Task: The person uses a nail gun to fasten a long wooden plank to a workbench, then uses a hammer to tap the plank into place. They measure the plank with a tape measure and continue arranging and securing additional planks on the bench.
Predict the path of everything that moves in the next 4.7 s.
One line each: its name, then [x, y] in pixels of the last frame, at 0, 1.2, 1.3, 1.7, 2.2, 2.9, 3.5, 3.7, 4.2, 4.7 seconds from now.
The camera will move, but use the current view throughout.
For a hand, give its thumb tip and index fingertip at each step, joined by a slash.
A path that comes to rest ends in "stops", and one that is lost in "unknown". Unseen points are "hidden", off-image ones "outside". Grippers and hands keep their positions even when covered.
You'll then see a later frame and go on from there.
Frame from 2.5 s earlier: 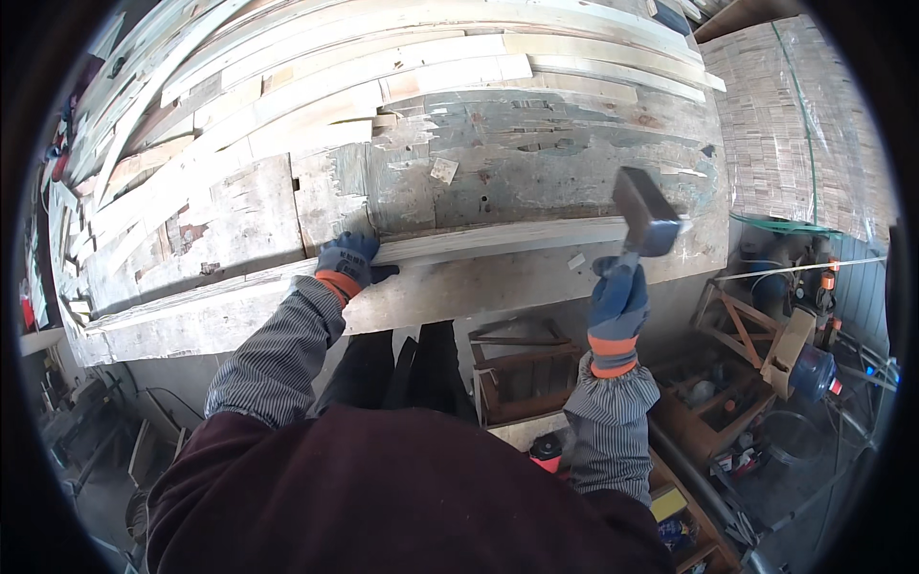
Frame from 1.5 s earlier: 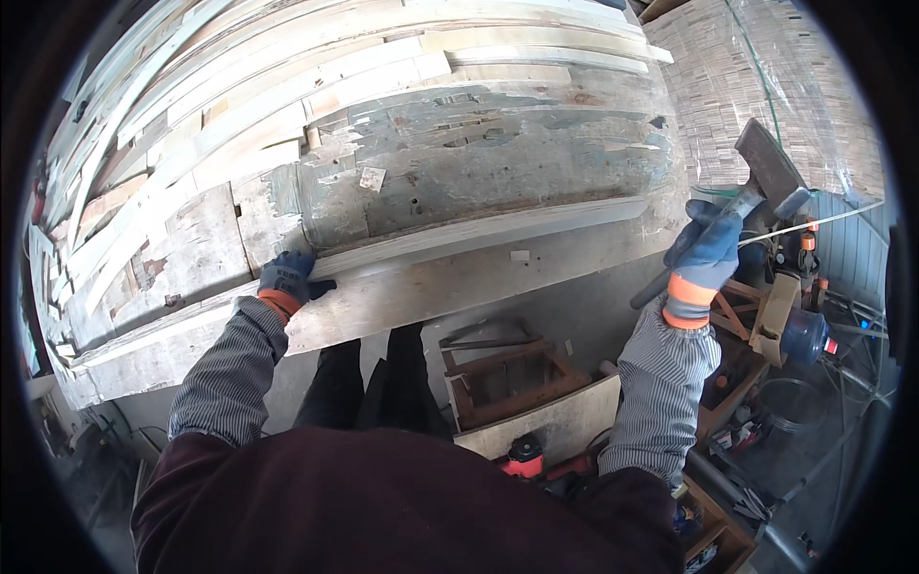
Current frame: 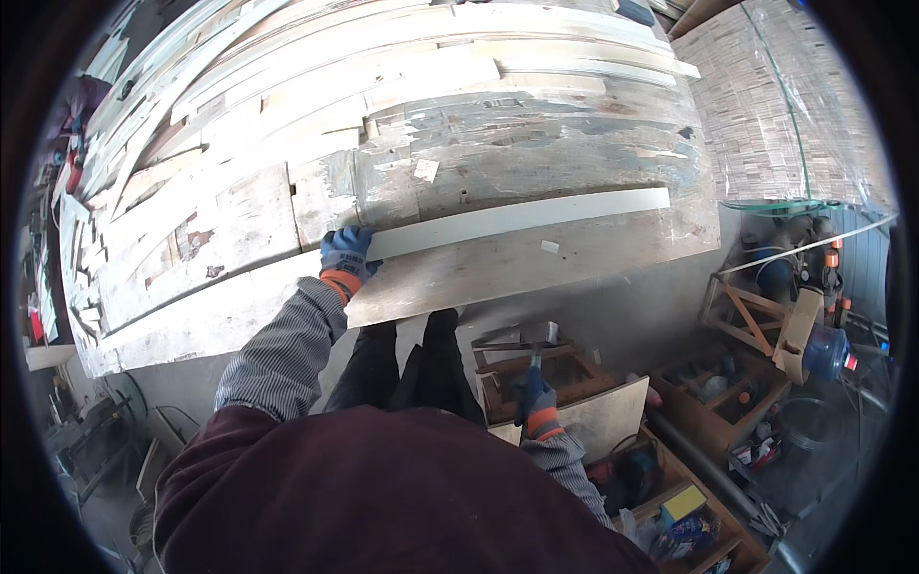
square-headed metal hammer: [537, 352] [503, 356] [508, 363] [482, 381] [292, 285] [315, 289] [363, 272] [375, 277] [340, 302] [148, 323]
long pale plank with pinkish end: [376, 244] [272, 274] [271, 272] [270, 266] [258, 277] [248, 291] [232, 284] [315, 210] stops
left hand: [376, 264]/[368, 230] [267, 293]/[256, 267] [267, 292]/[250, 264] [272, 341]/[250, 312] [269, 308]/[247, 271] [278, 315]/[253, 278] [266, 317]/[246, 280] [265, 362]/[243, 338] [296, 434]/[296, 428] [236, 412]/[239, 406]
right hand: [534, 364]/[517, 380] [494, 385]/[498, 387] [499, 394]/[502, 397] [471, 412]/[482, 414] [305, 332]/[313, 331] [319, 313]/[336, 310] [368, 305]/[391, 299] [388, 302]/[413, 298] [345, 317]/[367, 320] [158, 335]/[165, 332]

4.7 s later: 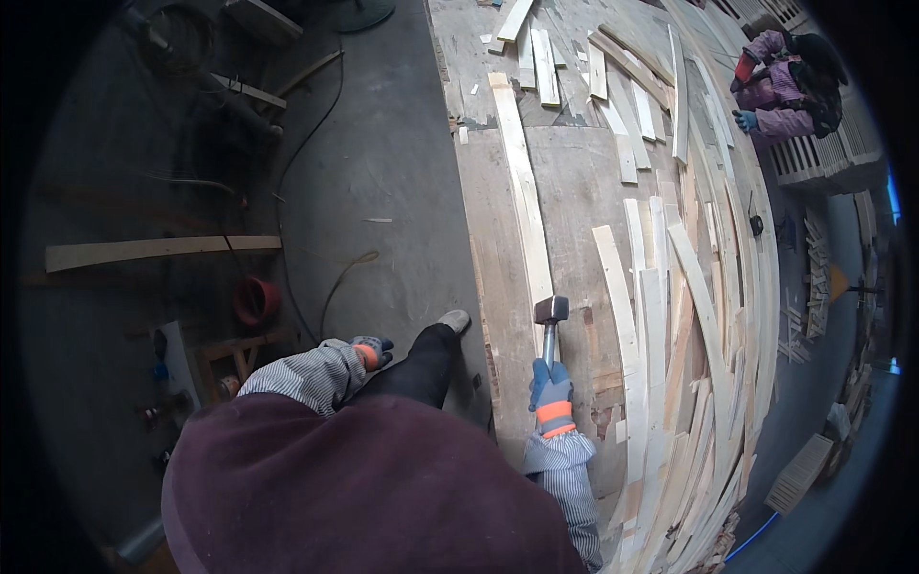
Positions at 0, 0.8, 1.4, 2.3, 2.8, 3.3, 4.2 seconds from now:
square-headed metal hammer: [550, 324] [527, 376] [388, 513] [392, 505] [442, 514] [498, 519] [580, 259]
long pale plank with pinkish end: [541, 287] [541, 287] [547, 455] [553, 447] [559, 438] [519, 332] [519, 332]
left hand: [389, 359]/[389, 345] [440, 326]/[461, 304] [523, 417]/[556, 417] [544, 412]/[566, 406] [518, 395]/[552, 397] [420, 373]/[417, 360] [372, 314]/[368, 309]
right hand: [537, 360]/[537, 372] [508, 406]/[510, 415] [363, 499]/[362, 497] [368, 507]/[365, 504] [387, 518]/[384, 516] [471, 526]/[469, 527] [545, 319]/[540, 329]

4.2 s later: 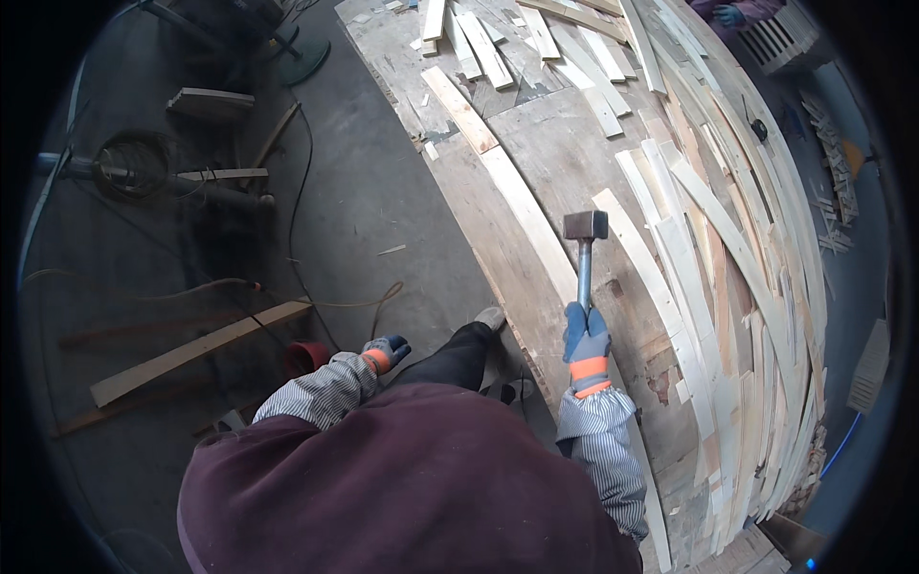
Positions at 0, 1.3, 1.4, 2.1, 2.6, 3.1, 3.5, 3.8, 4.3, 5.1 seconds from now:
square-headed metal hammer: [584, 247] [526, 498] [486, 518] [489, 558] [493, 561] outside outside hidden hidden hidden
long pale plank with pinkish end: [569, 294] [606, 379] [600, 386] [595, 408] [583, 444] [587, 420] [572, 423] [585, 432] [687, 415] [710, 386]
left hand: [410, 349]/[406, 344] [531, 286]/[560, 256] [528, 282]/[553, 258] [444, 285]/[471, 254] [434, 369]/[467, 338] [492, 313]/[517, 289] [477, 308]/[503, 288] [496, 295]/[529, 280] [639, 325]/[668, 313] [692, 372]/[711, 351]
right hand: [572, 311]/[571, 321] [482, 492]/[486, 494] [454, 504]/[456, 504] [472, 533]/[470, 534] [482, 508]/[480, 510] [593, 490]/[585, 484] [604, 460]/[591, 459] [617, 478]/[609, 468] [706, 486]/[701, 478] [693, 423]/[709, 419]

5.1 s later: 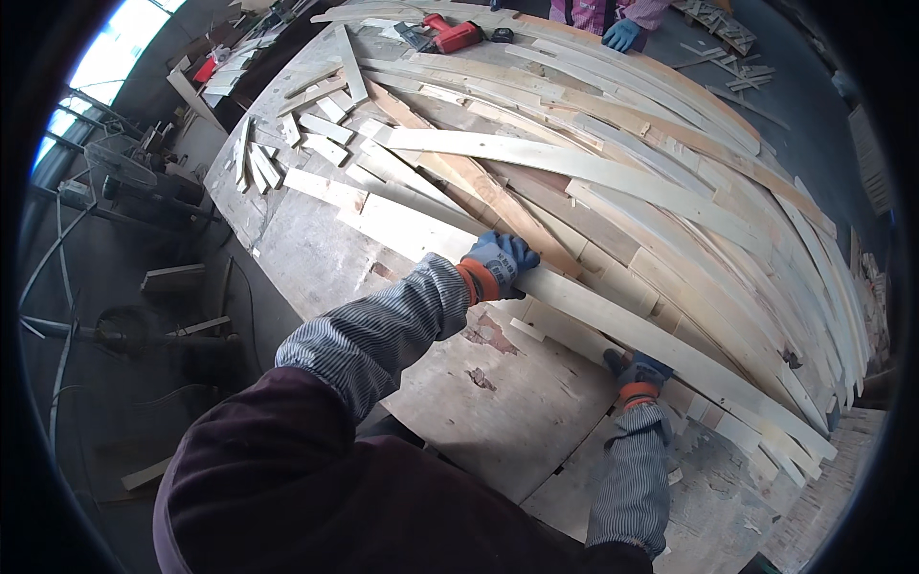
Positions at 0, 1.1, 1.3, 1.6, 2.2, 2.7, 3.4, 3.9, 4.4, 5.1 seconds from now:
long pale plank with pinkish end: [567, 297] [514, 335] [508, 336] [507, 341] [487, 327] [529, 348] [553, 358] [580, 316] [631, 255] [607, 198]
long pale knotted plank: [592, 283] [592, 283] [592, 283] [592, 283] [592, 283] [592, 283] [592, 283] [592, 283] [592, 283] [586, 315]
orange-brown wooden strip: [474, 179] [484, 183] [486, 184] [500, 178] [504, 106] [504, 106] hidden hidden hidden hidden
left hand: [521, 296]/[531, 259] [456, 346]/[457, 322] [456, 344]/[455, 322] [458, 348]/[453, 328] [456, 345]/[455, 322] [455, 346]/[453, 320] [367, 268]/[369, 233] [383, 217]/[390, 179] [424, 168]/[440, 131] [389, 324]/[390, 289]
right hand: [610, 355]/[641, 338] [535, 250]/[562, 230] [530, 249]/[553, 233] [542, 240]/[563, 219] [602, 150]/[611, 117] [540, 372]/[563, 323] [554, 376]/[575, 346] [578, 334]/[601, 309] [615, 261]/[635, 240] [626, 356]/[638, 335]

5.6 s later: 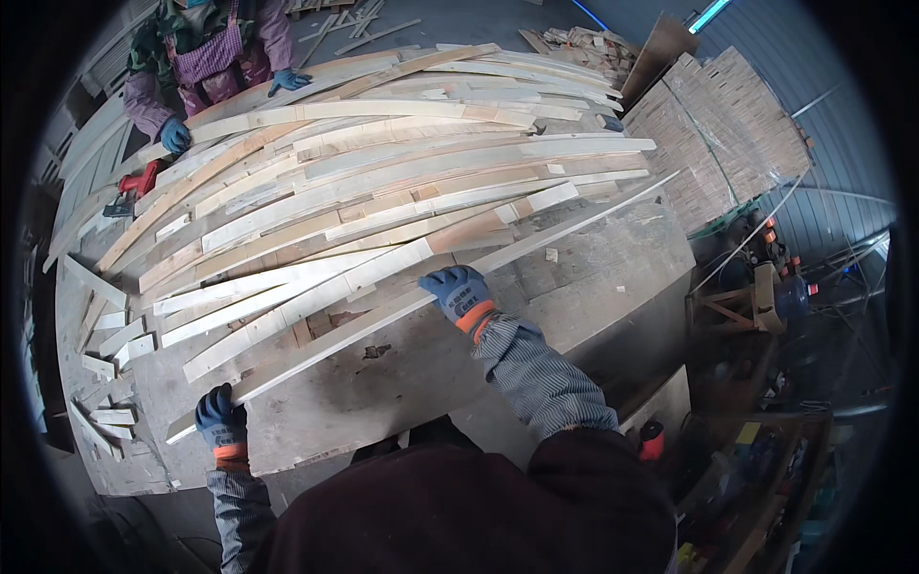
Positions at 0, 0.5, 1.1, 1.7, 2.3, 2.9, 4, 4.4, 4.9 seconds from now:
long pale knotted plank: [416, 297] [410, 355] [386, 387] [379, 378] [370, 406] [397, 395] [428, 369] [413, 377] [368, 399]
pale plank with brown patch: [381, 267] [381, 267] [381, 267] [381, 267] [328, 300] [382, 338] [450, 330] [445, 337] [402, 355]
left hand: [233, 408]/[226, 388] [236, 480]/[218, 462] [314, 462]/[302, 453] [347, 412]/[332, 388] [334, 418]/[324, 405] [315, 416]/[301, 399] [301, 416]/[274, 385] [339, 398]/[334, 380] [269, 449]/[262, 429]
right hand: [436, 290]/[424, 283] [399, 393]/[392, 377] [452, 387]/[446, 350] [425, 373]/[421, 356] [364, 291]/[363, 267] [399, 338]/[400, 332] [471, 338]/[466, 327] [434, 364]/[424, 338] [496, 318]/[490, 299]

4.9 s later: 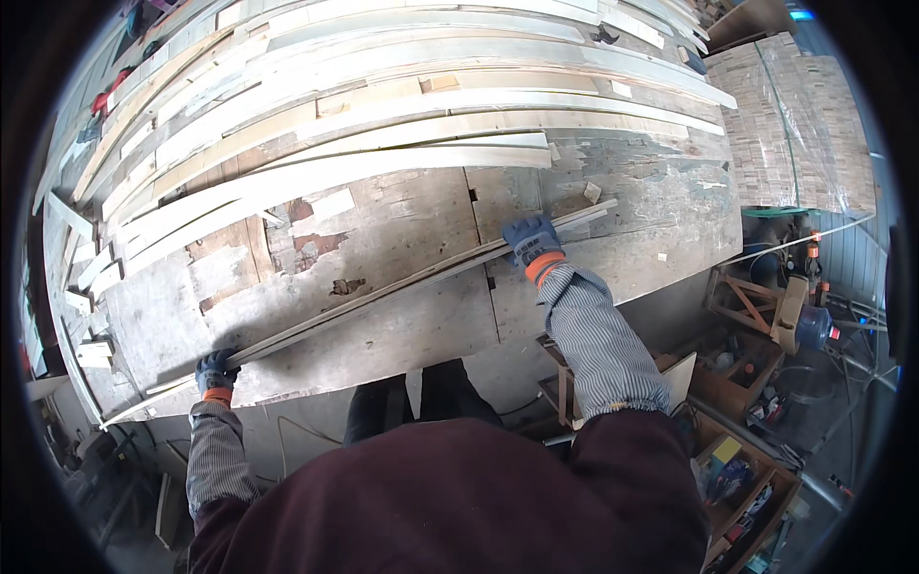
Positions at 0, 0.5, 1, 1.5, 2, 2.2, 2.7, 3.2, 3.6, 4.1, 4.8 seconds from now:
long pale knotted plank: [352, 311] [324, 332] [322, 334] [288, 340] [281, 344] [279, 350] [285, 348] [282, 348] [272, 348] [283, 355] [293, 344]
pale plank with brown patch: [381, 293] [358, 302] [351, 303] [301, 327] [299, 330] [295, 333] [300, 331] [296, 331] [288, 332] [303, 336] [314, 330]
thin white wooden strip: [337, 168] [337, 168] [337, 168] [337, 168] [278, 135] [285, 124] [316, 165] [305, 159] [280, 155] [296, 174] [296, 174]
greyish pale wooden strip: hidden hidden hidden hidden hidden hidden [402, 24] [402, 24] [402, 24] [407, 19] [435, 35]
left hand: [238, 372]/[231, 351] [372, 322]/[366, 288] [377, 324]/[370, 281] [382, 303]/[378, 291] [384, 293]/[380, 289] [382, 295]/[381, 285] [379, 304]/[379, 289] [382, 311]/[378, 293] [379, 305]/[376, 297] [384, 321]/[381, 298] [376, 326]/[372, 299]
right hand: [509, 255]/[507, 229] [437, 285]/[430, 261] [541, 232]/[543, 224] [479, 184]/[484, 160] [439, 109]/[433, 87] [412, 101]/[412, 79] [416, 163]/[421, 141] [402, 151]/[404, 129] [365, 117]/[374, 100] [400, 40]/[416, 13] [363, 54]/[375, 41]

